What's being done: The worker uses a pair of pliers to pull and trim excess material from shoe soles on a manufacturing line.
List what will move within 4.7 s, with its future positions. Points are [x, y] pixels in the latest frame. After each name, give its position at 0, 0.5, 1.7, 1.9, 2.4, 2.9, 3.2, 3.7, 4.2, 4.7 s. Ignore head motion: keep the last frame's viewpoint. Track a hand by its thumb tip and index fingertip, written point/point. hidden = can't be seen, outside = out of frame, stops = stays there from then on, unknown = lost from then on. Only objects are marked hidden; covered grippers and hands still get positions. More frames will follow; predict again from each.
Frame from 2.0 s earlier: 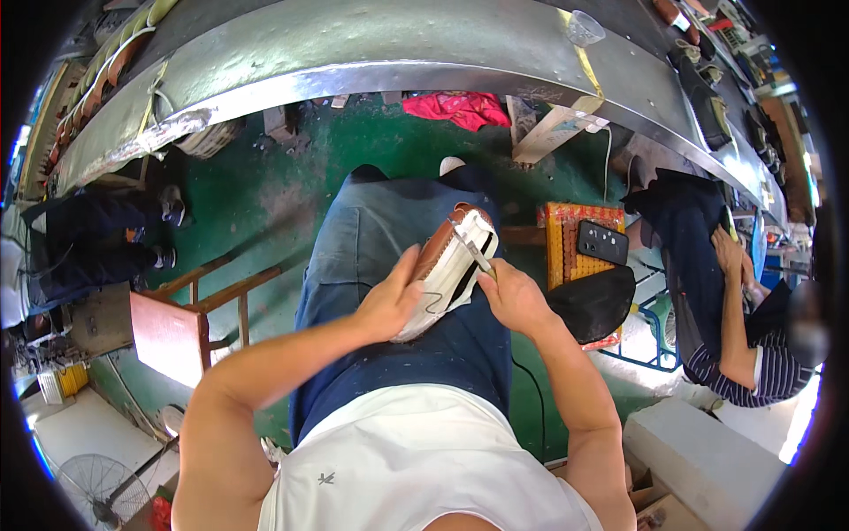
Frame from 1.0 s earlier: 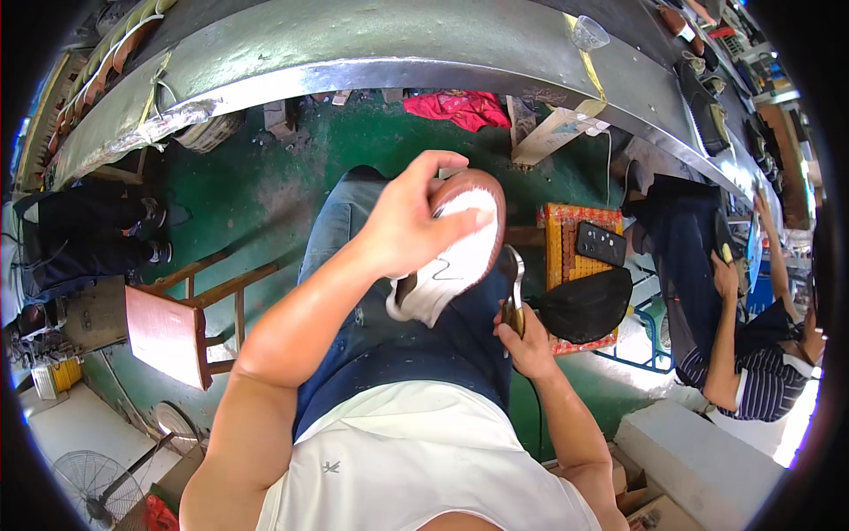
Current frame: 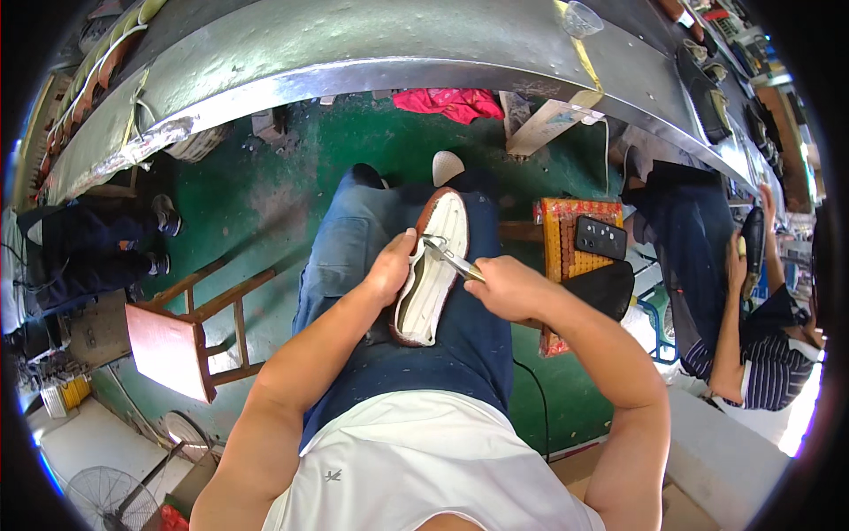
metal lasting pliers: [460, 264] [451, 274] [479, 285] [458, 299] [463, 316] [456, 338] [460, 342] [460, 302] [472, 219] [473, 256]
left hand: [409, 231]/[424, 238] [433, 235]/[434, 224] [454, 247]/[450, 239] [457, 247]/[453, 240] [445, 282]/[432, 235] [445, 276]/[422, 230] [444, 291]/[416, 240] [435, 317]/[410, 253] [434, 321]/[409, 257] [433, 307]/[410, 249]
right hand: [468, 289]/[483, 286] [450, 298]/[456, 306] [490, 314]/[494, 308] [477, 320]/[483, 292] [483, 339]/[491, 331] [482, 360]/[487, 348] [483, 364]/[495, 356] [466, 335]/[482, 329] [474, 262]/[481, 271] [482, 294]/[491, 303]

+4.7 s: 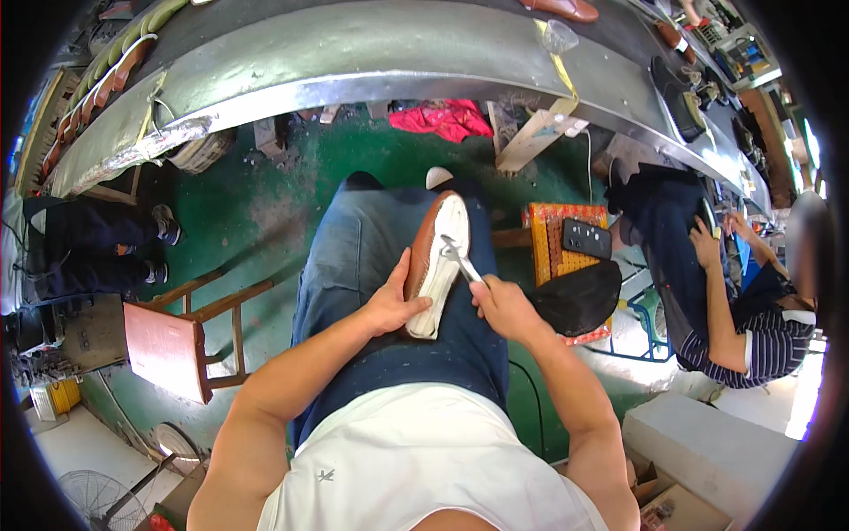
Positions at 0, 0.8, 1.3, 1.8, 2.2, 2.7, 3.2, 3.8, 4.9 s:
metal lasting pliers: [466, 265] [467, 321] [467, 321] [467, 321] [467, 321] [467, 321] [467, 321] [467, 321] [469, 292]
brown shoe with white sole: [438, 264] [425, 123] [425, 119] outside outside stops
brown shoe with white sole: hidden outside outside outside outside outside outside [322, 18] [375, 271]
brown shoe with white sole: hidden outside outside outside outside outside outside [270, 14] [239, 44]
left hand: [429, 303]/[407, 251] [372, 100]/[440, 102] [375, 93]/[434, 87] [404, 118]/[435, 135] [390, 15]/[402, 27] outside outside [265, 69]/[250, 52] [373, 241]/[364, 197]
right hand: [475, 287]/[484, 298] [475, 290]/[490, 251] [436, 188]/[420, 100] outside [455, 22]/[462, 3] [466, 20]/[483, 11] [458, 21]/[469, 13] [457, 17]/[469, 3] [453, 327]/[447, 310]

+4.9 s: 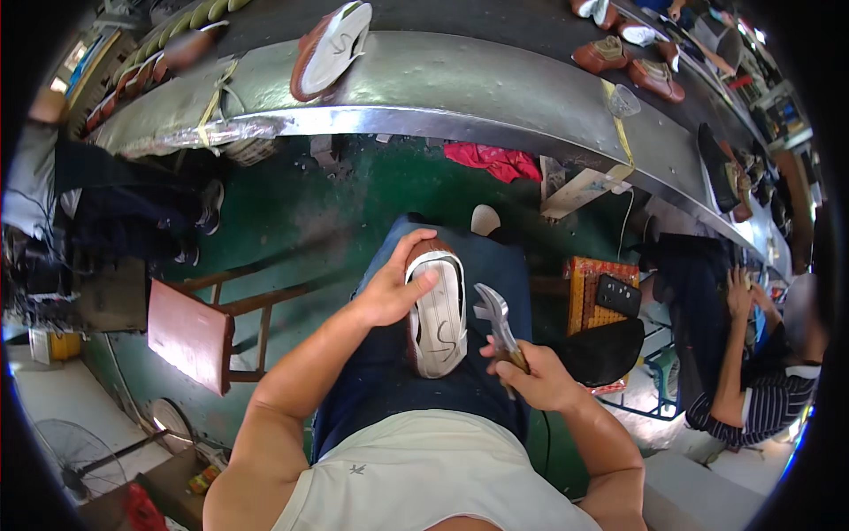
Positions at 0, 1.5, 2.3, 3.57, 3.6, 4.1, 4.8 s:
metal lasting pliers: [501, 332] [474, 273] [506, 302] [500, 299] [500, 298] [516, 315] [510, 316]
brown shoe with white sole: [436, 308] [439, 314] [464, 315] [482, 314] [481, 313] [486, 309] [475, 310]
left hand: [438, 279]/[433, 235] [436, 275]/[437, 241] [443, 332]/[442, 278] [459, 307]/[457, 289] [462, 308]/[459, 286] [475, 320]/[487, 288] [498, 270]/[491, 230]
right hand: [498, 368]/[492, 351] [469, 305]/[482, 299] [486, 336]/[493, 319] [520, 329]/[528, 314] [519, 329]/[526, 316] [527, 334]/[530, 328] [518, 327]/[515, 331]

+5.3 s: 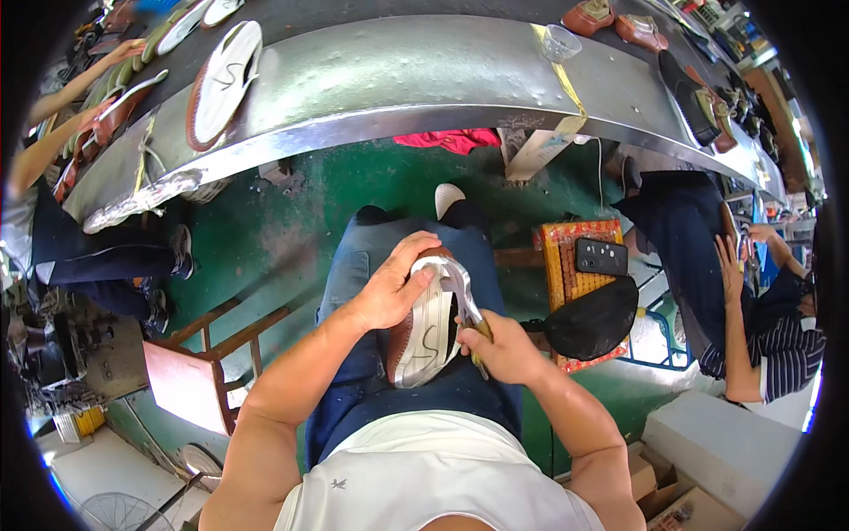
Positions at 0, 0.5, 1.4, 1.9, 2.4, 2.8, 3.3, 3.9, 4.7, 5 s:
metal lasting pliers: [468, 305] [423, 322] [442, 261] [518, 243] [521, 313] [476, 337] [457, 331] [475, 328] [461, 305] [463, 319]
brown shoe with white sole: [426, 319] [395, 342] [397, 318] [450, 298] [433, 314] [438, 325] [433, 318] [438, 319] [431, 320] [431, 320]
left hand: [428, 274]/[434, 242] [380, 302]/[381, 270] [393, 340]/[355, 286] [421, 367]/[411, 314] [459, 264]/[443, 240] [414, 319]/[412, 317] [419, 300]/[428, 279] [435, 309]/[440, 272] [436, 312]/[432, 284] [433, 307]/[438, 288]
right hand: [462, 335]/[457, 328] [443, 355]/[448, 340] [437, 287]/[445, 289] [487, 249]/[490, 254] [516, 332]/[506, 323] [490, 373]/[487, 357] [458, 356]/[466, 347] [470, 343]/[462, 347] [473, 321]/[473, 334] [470, 341]/[471, 355]

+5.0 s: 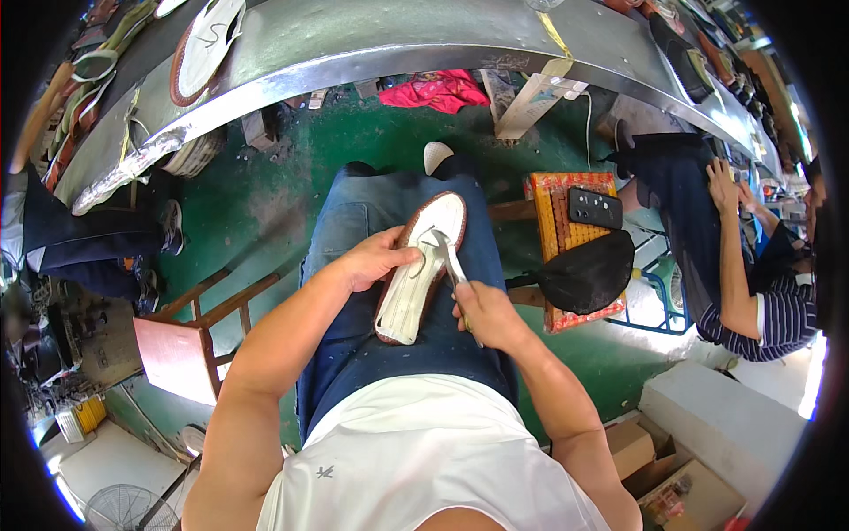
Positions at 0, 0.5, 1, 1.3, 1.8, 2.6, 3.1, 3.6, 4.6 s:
metal lasting pliers: [454, 265] [447, 281] [448, 304] [441, 297] [432, 296] [455, 319] [444, 289] [456, 285] [469, 311]
brown shoe with white sole: [421, 268] [420, 268] [425, 271] [424, 270] [423, 271] [433, 270] [431, 268] [426, 266] [387, 141]
left hand: [423, 253]/[428, 235] [421, 248]/[427, 234] [430, 252]/[434, 237] [432, 254]/[434, 236] [430, 254]/[432, 238] [429, 279]/[417, 240] [418, 314]/[405, 250] [402, 238]/[428, 252] [326, 118]/[405, 113]
right hand: [462, 287]/[463, 304] [459, 307]/[462, 317] [466, 327]/[476, 319] [464, 323]/[472, 307] [451, 321]/[457, 305] [476, 341]/[482, 330] [453, 307]/[461, 311] [461, 318]/[468, 323] [477, 330]/[488, 337]

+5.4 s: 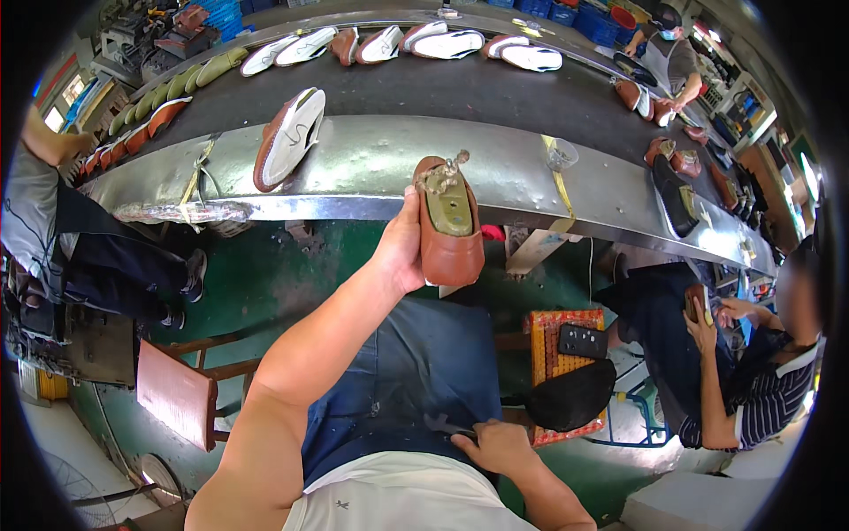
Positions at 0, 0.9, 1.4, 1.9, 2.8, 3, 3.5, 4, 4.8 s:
metal lasting pliers: [454, 427] [457, 436] [457, 436] [457, 436] [457, 436] [457, 436] [457, 436] [450, 453] [521, 396]
brown shoe with white sole: [448, 223] [484, 226] [433, 203] [455, 76] [480, 79] stops
brown shoe with white sole: [289, 139] [289, 139] [289, 139] [289, 139] [289, 139] [289, 139] [289, 139] [271, 137] [418, 390]
pair of brown white-soled shoes: [367, 46] [367, 46] [367, 46] [367, 46] [395, 48] [380, 56] [392, 128] [386, 137] [386, 137]
left hand: [406, 190]/[455, 197] [450, 153]/[480, 176] [444, 235]/[417, 191] [459, 75]/[447, 74] [383, 58]/[366, 67] [368, 70]/[351, 77] [351, 160]/[333, 163] [264, 145]/[253, 149] [434, 391]/[426, 348]
right hand: [457, 441]/[481, 429] [447, 276]/[506, 215] [418, 291]/[460, 221] [481, 393]/[486, 383] [488, 334]/[494, 339] [476, 350]/[482, 345] [451, 439]/[464, 425] [448, 443]/[461, 430] [497, 402]/[492, 395]

